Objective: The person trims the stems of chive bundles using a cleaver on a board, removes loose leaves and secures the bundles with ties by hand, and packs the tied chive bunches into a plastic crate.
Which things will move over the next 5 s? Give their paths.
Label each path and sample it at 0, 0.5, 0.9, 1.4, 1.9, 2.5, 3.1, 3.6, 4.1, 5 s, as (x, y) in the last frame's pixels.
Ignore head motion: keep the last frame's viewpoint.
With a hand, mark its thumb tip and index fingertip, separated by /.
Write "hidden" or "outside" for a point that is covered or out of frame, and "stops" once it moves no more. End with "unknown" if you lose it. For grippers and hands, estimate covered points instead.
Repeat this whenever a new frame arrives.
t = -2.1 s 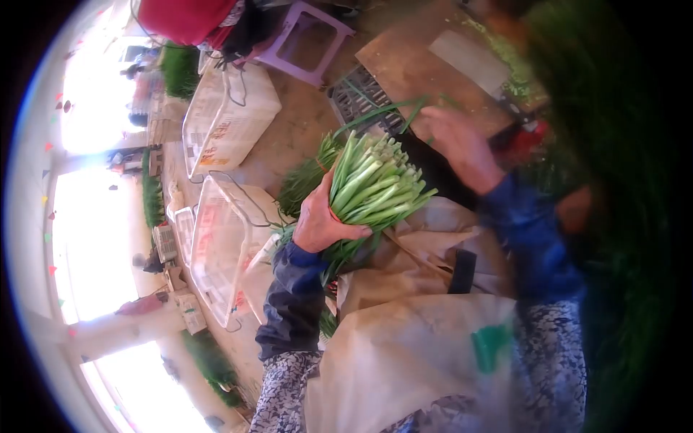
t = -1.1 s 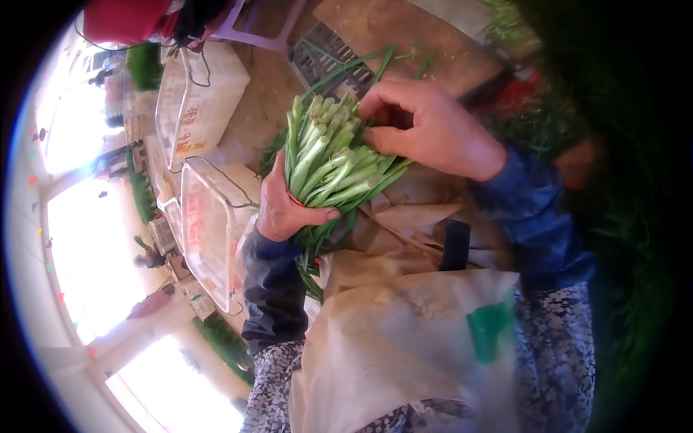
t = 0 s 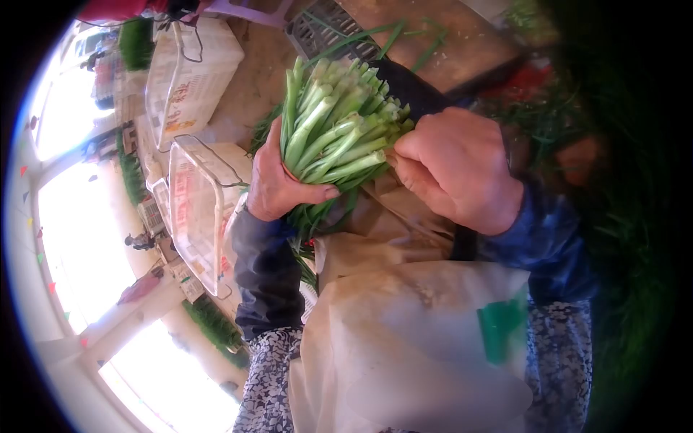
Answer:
tied chive bundle: (334, 135) (343, 137) (340, 145) (339, 151) (322, 154) (327, 151) (338, 145) (325, 72) (423, 13) (424, 12)
steel cleaver: (487, 9) (487, 9) (487, 9) (487, 9) (487, 9) (487, 9) (487, 9) outside (609, 117) (555, 166)
left hand: (335, 188)/(304, 108) (339, 195)/(305, 112) (337, 199)/(299, 118) (339, 203)/(298, 122) (343, 199)/(309, 112) (341, 201)/(311, 112) (339, 200)/(273, 96) (332, 104)/(293, 14) (417, 29)/outside (438, 31)/outside
right hand: (400, 155)/(416, 159) (473, 79)/(476, 65) (427, 97)/(424, 92) (418, 138)/(411, 124) (375, 145)/(339, 141) (382, 129)/(341, 131) (433, 75)/(404, 53) (506, 37)/(493, 8) (580, 158)/(596, 144) (554, 183)/(558, 177)

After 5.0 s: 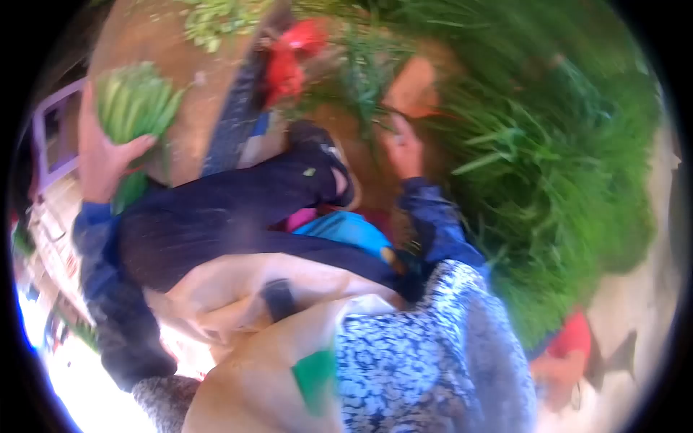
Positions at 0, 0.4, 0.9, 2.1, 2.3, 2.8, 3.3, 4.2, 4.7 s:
tied chive bundle: (134, 117) (149, 128) (151, 121) (148, 114) (117, 137) (126, 136) (129, 142) (64, 228) (160, 282)
steel cleaver: (388, 119) (380, 74) (160, 59) (166, 49) (174, 21) (140, 74) (166, 30) (177, 61) (174, 98)
left hand: (160, 117)/(114, 72) (172, 136)/(126, 89) (169, 121)/(135, 99) (159, 136)/(123, 86) (130, 154)/(94, 109) (132, 157)/(109, 113) (139, 150)/(108, 114) (81, 232)/(41, 237) (171, 322)/(146, 329)
right hand: (398, 134)/(400, 124) (384, 133)/(378, 125) (196, 94)/(203, 84) (196, 73)/(201, 62) (211, 49)/(220, 37) (162, 101)/(178, 91) (179, 60)/(191, 49) (197, 99)/(185, 67) (175, 276)/(150, 293)

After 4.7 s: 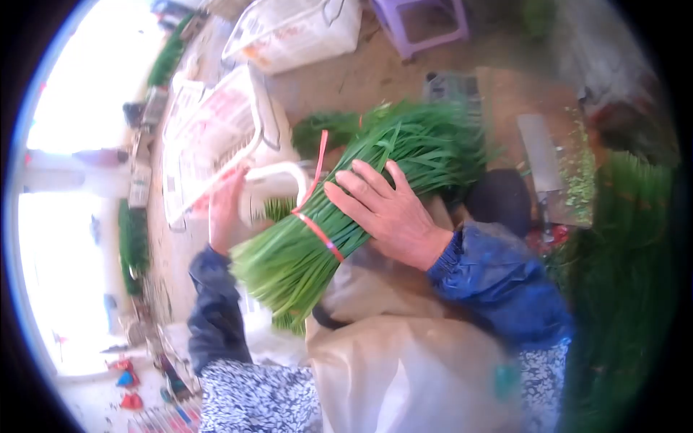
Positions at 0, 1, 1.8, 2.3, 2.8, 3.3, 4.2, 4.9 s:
tied chive bundle: (352, 200) (333, 217) (339, 210) (308, 216) (237, 268) (239, 284) (247, 264) (243, 260)
left hand: (262, 205)/(240, 168) (323, 255)/(287, 189) (312, 264)/(320, 208) (273, 245)/(278, 222) (214, 268)/(221, 255) (200, 277)/(210, 266) (227, 256)/(245, 244) (286, 292)/(286, 294)
right hand: (365, 222)/(332, 187) (341, 229)/(292, 213) (344, 279)/(346, 266) (310, 256)/(295, 248) (332, 219)/(323, 210) (270, 248)/(242, 236) (262, 283)/(227, 271) (260, 274)/(223, 256)

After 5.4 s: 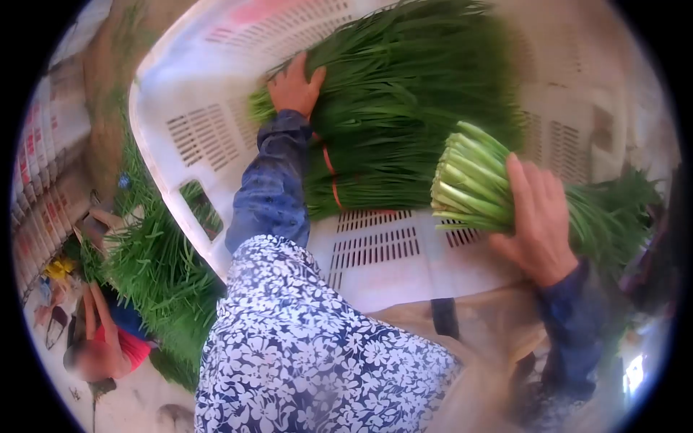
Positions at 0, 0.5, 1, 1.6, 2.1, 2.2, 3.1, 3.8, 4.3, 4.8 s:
tied chive bundle: (531, 200) (513, 171) (470, 73) (357, 49) (360, 58) (362, 56) (341, 53) (341, 53) (341, 53) (372, 66)
left hand: (322, 70)/(306, 58) (331, 81)/(310, 67) (332, 87)/(309, 74) (340, 94)/(320, 91) (344, 99)/(322, 90) (346, 99)/(323, 93) (347, 103)/(321, 89) (350, 105)/(328, 99) (348, 108)/(328, 106) (348, 112)/(327, 102)
right hand: (505, 230)/(512, 159) (519, 205)/(518, 130) (519, 132)/outside (367, 121)/(346, 106) (354, 84)/(317, 35) (360, 82)/(321, 34) (335, 102)/(301, 76) (353, 106)/(338, 93) (394, 83)/(388, 77) (370, 81)/(355, 39)

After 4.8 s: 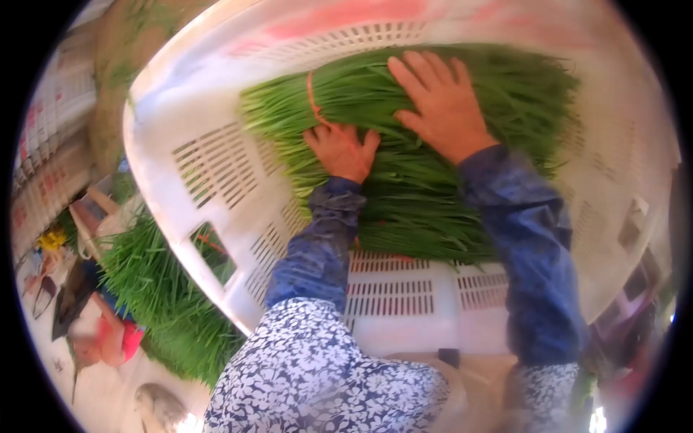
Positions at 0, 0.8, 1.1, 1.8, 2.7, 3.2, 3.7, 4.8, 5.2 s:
tied chive bundle: (406, 92) (414, 112) (423, 101) (429, 91) (408, 115) stops
left hand: (370, 132)/(349, 119) (332, 91)/(325, 70) (381, 102)/(370, 69) (475, 120)/(493, 86) (357, 175)/(342, 145) (303, 176)/(294, 157) (306, 187)/(301, 169) (335, 229)/(343, 225) (332, 224)/(333, 221)
right hand: (401, 107)/(394, 62) (428, 122)/(425, 68) (427, 128)/(426, 82) (598, 293)/(621, 277) (577, 270)/(600, 257) (568, 289)/(618, 275) (571, 290)/(620, 283) (574, 276)/(616, 271) (575, 278)/(615, 272)

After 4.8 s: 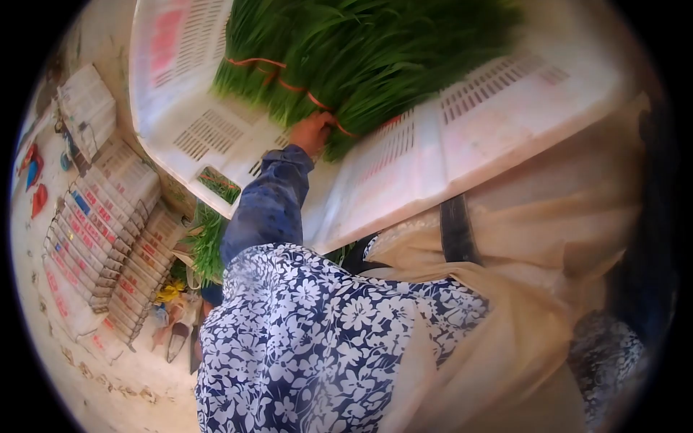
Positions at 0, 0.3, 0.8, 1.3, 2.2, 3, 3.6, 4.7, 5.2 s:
left hand: (327, 129)/(331, 121) (324, 127)/(323, 123) (318, 133)/(319, 126) (255, 112)/(258, 106) (263, 84)/(245, 82) (243, 72)/(232, 73) (234, 74)/(223, 76) (376, 30)/outside outside

